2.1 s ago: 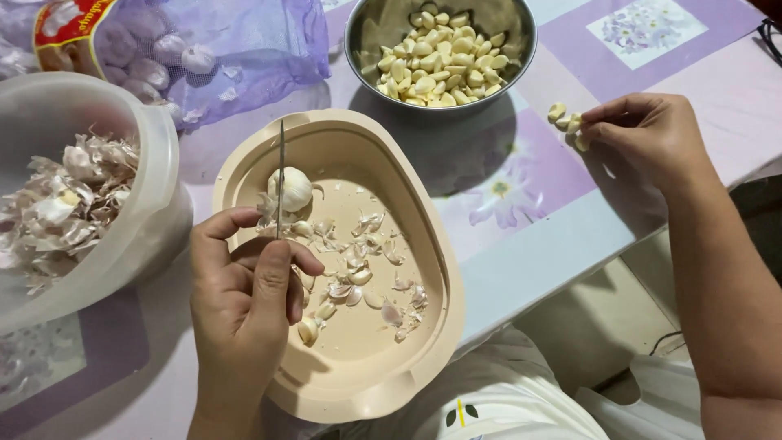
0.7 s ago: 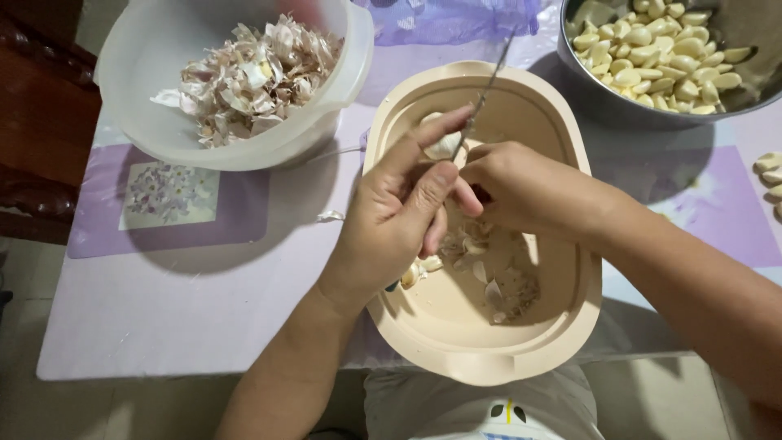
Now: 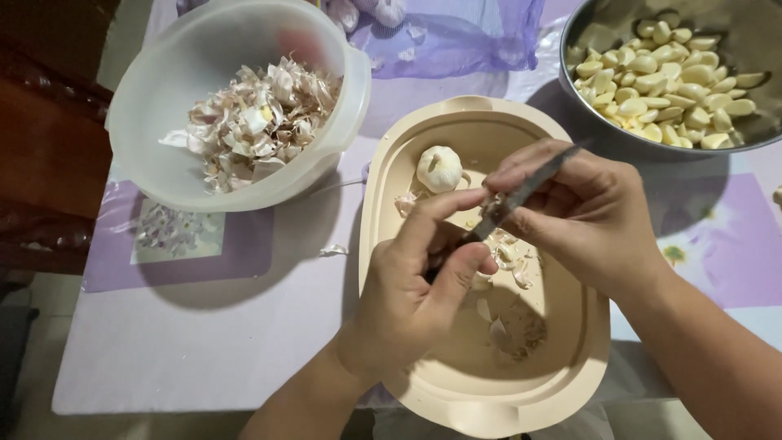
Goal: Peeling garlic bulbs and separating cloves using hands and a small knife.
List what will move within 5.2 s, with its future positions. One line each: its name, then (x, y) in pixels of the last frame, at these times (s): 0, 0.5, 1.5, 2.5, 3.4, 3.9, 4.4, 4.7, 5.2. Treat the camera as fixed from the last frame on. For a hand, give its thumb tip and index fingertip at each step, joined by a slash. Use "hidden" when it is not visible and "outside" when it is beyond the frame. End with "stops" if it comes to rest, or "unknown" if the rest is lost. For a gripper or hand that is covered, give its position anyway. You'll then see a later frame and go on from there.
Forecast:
small paring knife: (499, 213) (505, 214) (467, 183) (507, 211) (499, 202) (490, 214) (478, 199) (505, 214) (513, 206)
garlic clove with papery skin: (495, 202) (502, 198) (507, 181) (504, 181) (503, 189) (514, 188) (519, 173) (506, 188) (513, 184)
left hand: (485, 255)/(485, 196) (486, 252)/(492, 198) (458, 227)/(458, 169) (486, 251)/(492, 185) (483, 246)/(492, 186) (470, 245)/(489, 187) (469, 245)/(474, 174) (486, 252)/(491, 184) (482, 252)/(494, 199)
right hand: (502, 212)/(497, 186) (493, 222)/(541, 105) (515, 197)/(519, 174) (522, 209)/(511, 166) (511, 215)/(510, 185) (528, 194)/(522, 172) (528, 194)/(535, 163) (527, 208)/(526, 175) (538, 201)/(528, 170)

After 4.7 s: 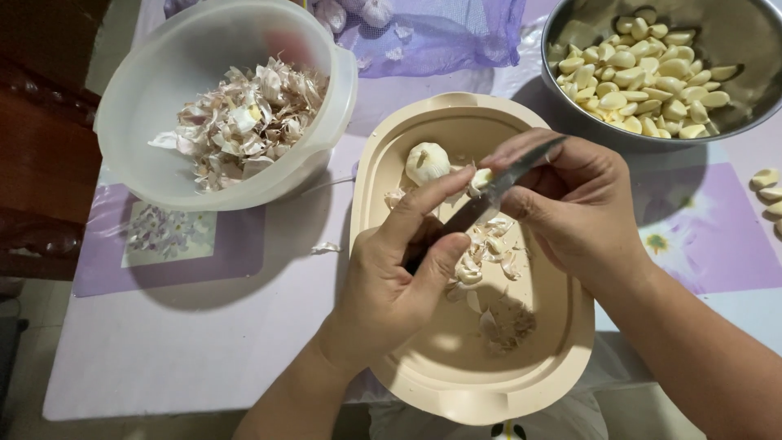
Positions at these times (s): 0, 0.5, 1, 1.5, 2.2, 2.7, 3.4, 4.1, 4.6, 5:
small paring knife: (481, 204) (489, 196) (454, 199) (454, 196) (475, 197) (453, 190) (475, 197) (473, 201) (469, 197) (481, 205)
garlic clove with papery skin: (483, 180) (489, 176) (495, 183) (485, 181) (481, 185) (491, 177) (481, 185) (488, 180) (506, 150) (485, 174)
left hand: (464, 242)/(467, 175) (461, 242)/(470, 189) (447, 240)/(459, 184) (446, 239)/(443, 190) (459, 245)/(470, 187) (445, 238)/(448, 172) (457, 239)/(466, 184) (455, 244)/(470, 181) (454, 248)/(462, 178) (463, 246)/(473, 179)
right hand: (503, 199)/(502, 167) (513, 191)/(504, 162) (501, 189)/(505, 147) (486, 208)/(497, 169) (479, 205)/(504, 146) (496, 202)/(503, 167) (481, 202)/(520, 107) (490, 199)/(486, 170) (518, 163)/(495, 132) (504, 198)/(487, 161)

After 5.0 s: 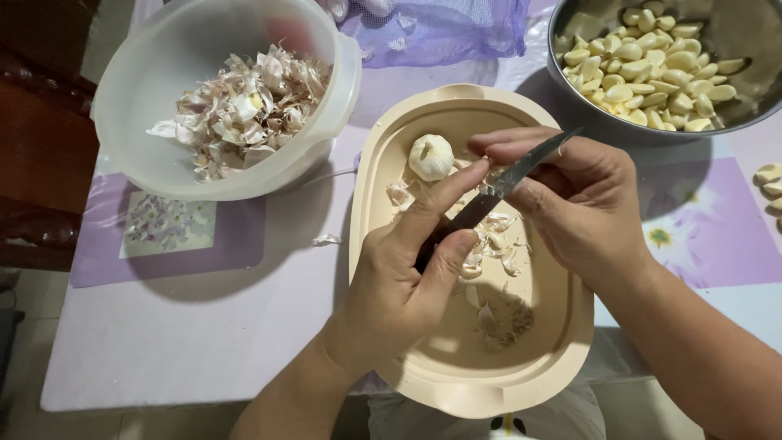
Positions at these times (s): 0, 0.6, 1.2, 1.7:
small paring knife: (490, 197) (483, 191) (454, 180) (494, 196)
garlic clove with papery skin: (494, 165) (495, 166) (504, 152) (501, 161)
left hand: (471, 238)/(482, 169) (466, 241)/(483, 176) (440, 235)/(446, 162) (466, 242)/(480, 168)
right hand: (513, 190)/(496, 152) (509, 178)/(502, 163) (525, 156)/(515, 135) (531, 165)/(496, 141)

